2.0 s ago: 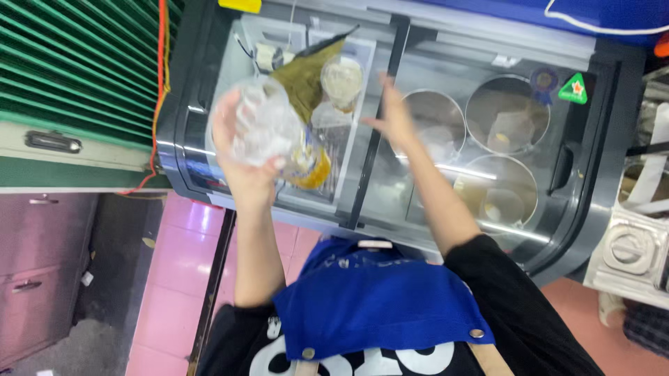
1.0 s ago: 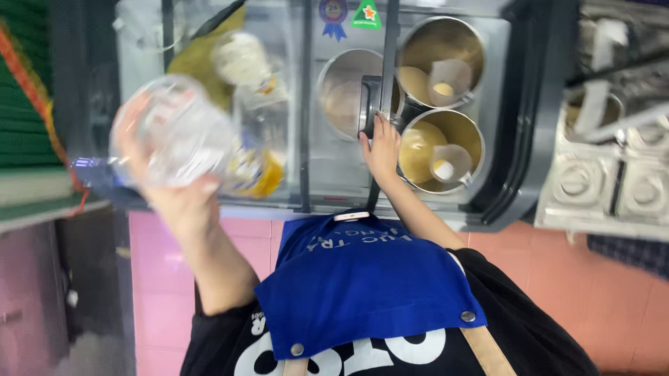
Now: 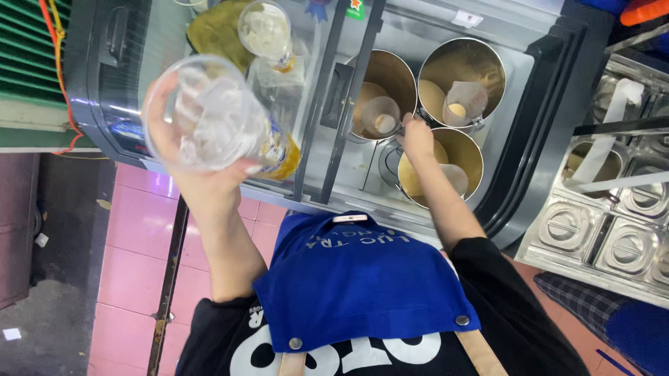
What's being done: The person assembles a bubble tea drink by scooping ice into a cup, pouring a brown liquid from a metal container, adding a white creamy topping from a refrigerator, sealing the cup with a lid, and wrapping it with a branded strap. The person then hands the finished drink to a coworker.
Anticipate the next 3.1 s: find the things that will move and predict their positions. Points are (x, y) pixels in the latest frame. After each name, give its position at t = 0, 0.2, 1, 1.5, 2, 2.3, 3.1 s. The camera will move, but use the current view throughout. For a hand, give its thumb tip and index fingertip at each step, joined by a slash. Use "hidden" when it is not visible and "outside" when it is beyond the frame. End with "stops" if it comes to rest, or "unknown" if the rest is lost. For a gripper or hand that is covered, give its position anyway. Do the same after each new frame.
clear plastic cup of ice: (219, 123) (227, 145) (276, 188) (288, 203) (296, 197) (300, 139) (309, 104)
clear plastic measuring jug: (382, 116) (378, 106) (366, 114) (372, 105) (387, 104) (393, 81) (391, 70)
left hand: (262, 166)/(182, 86) (265, 186)/(185, 114) (318, 203)/(239, 176) (334, 218)/(249, 188) (339, 213)/(258, 183) (332, 152)/(271, 122) (340, 115)/(283, 88)
right hand: (391, 125)/(400, 109) (384, 114)/(390, 104) (355, 124)/(356, 121) (382, 106)/(382, 108) (408, 90)/(403, 91) (429, 65)/(424, 74) (408, 54)/(405, 59)

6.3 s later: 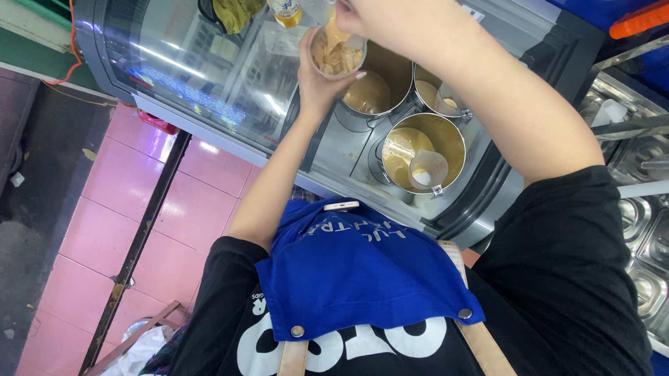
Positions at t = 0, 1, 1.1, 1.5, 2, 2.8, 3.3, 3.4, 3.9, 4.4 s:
clear plastic cup of ice: (338, 54) (267, 29) (244, 37) (204, 132) (219, 207) outside outside outside outside outside
clear plastic measuring jug: (337, 17) (394, 46) (412, 58) (400, 68) (366, 85) hidden hidden hidden hidden hidden
left hand: (362, 74)/(315, 27) (301, 52)/(249, 10) (281, 62)/(224, 22) (245, 137)/(174, 127) (259, 198)/(192, 209) outside outside outside outside outside
right hand: (342, 16)/(349, 10) (431, 50)/(427, 51) (433, 63)/(428, 65) (414, 83)/(410, 85) (370, 84)/(378, 69) outside outside outside outside (238, 350)/(226, 352)

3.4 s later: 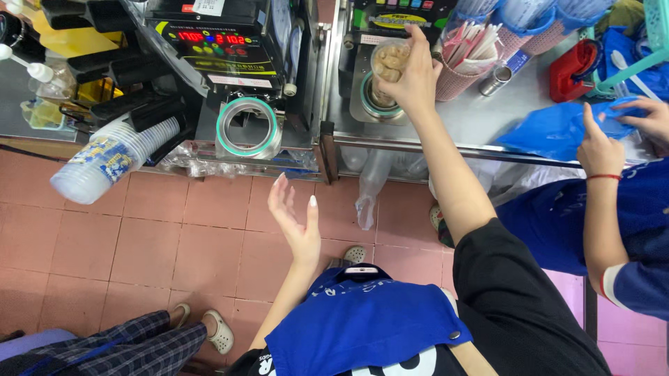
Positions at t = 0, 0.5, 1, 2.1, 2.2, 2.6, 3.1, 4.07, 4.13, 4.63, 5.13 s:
clear plastic cup of ice: (390, 68) (377, 90) (377, 90) hidden hidden hidden hidden hidden hidden hidden hidden
left hand: (313, 200)/(279, 180) (342, 189)/(320, 168) outside outside outside outside outside outside outside outside outside
right hand: (372, 73)/(403, 19) (374, 119)/(416, 74) outside outside outside outside outside outside outside outside outside

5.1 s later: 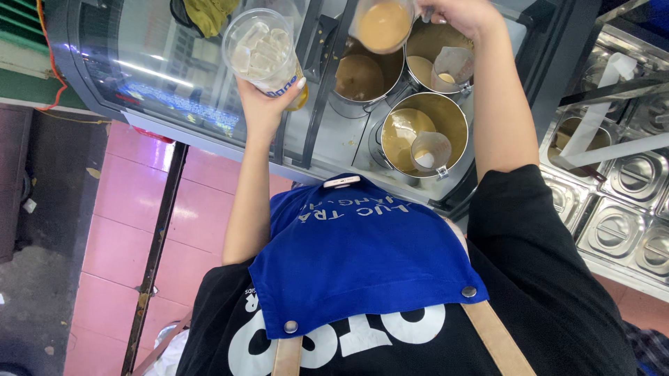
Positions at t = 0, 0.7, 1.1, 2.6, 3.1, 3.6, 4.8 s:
clear plastic cup of ice: (267, 56) (264, 64) (271, 61) (327, 33) (322, 30) (324, 31) (424, 18)
clear plastic measuring jug: (383, 23) (369, 59) (384, 46) hidden hidden hidden hidden
left hand: (302, 83)/(259, 51) (298, 91)/(258, 60) (305, 90)/(265, 58) (350, 61)/(314, 21) (347, 57)/(309, 17) (349, 56)/(309, 18) (427, 68)/outside
right hand: outside/(414, 5) (382, 49)/(383, 43) (412, 26)/(409, 33) unknown

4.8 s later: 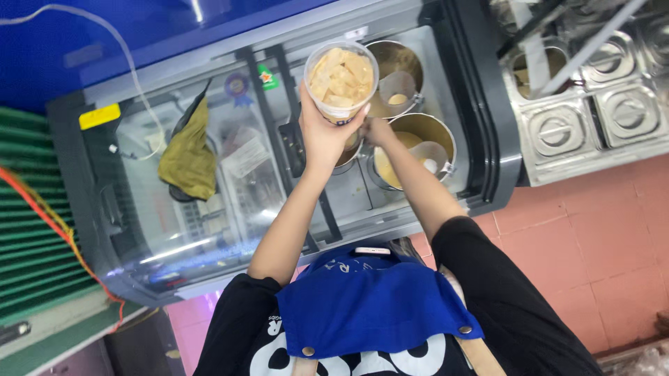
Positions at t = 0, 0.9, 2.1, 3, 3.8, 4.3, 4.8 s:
clear plastic cup of ice: (341, 81) outside outside outside outside outside outside
left hand: (368, 109)/(319, 75) outside outside outside outside outside outside
right hand: (358, 129)/(359, 127) outside outside outside outside outside outside

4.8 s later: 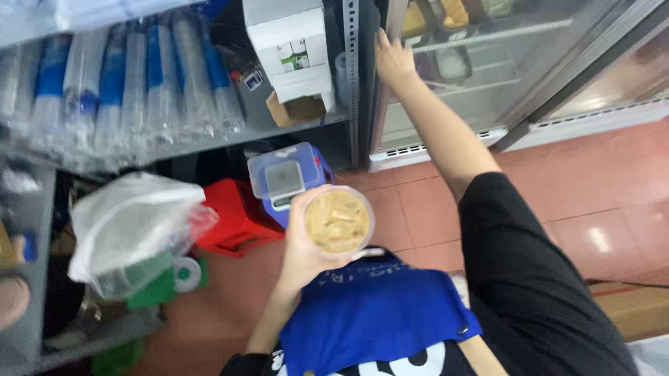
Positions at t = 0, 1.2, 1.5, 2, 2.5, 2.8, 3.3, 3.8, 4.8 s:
clear plastic cup of ice: (338, 222) (459, 69) (531, 7) outside outside outside stops
glass refrigerator door: (481, 68) outside outside stops
left hand: (358, 256)/(325, 194) (460, 105)/(468, 39) (532, 43)/outside outside (578, 2)/outside outside outside outside (591, 0)/outside
right hand: (376, 62)/(373, 45) (556, 96)/(579, 77) outside outside outside outside outside outside outside

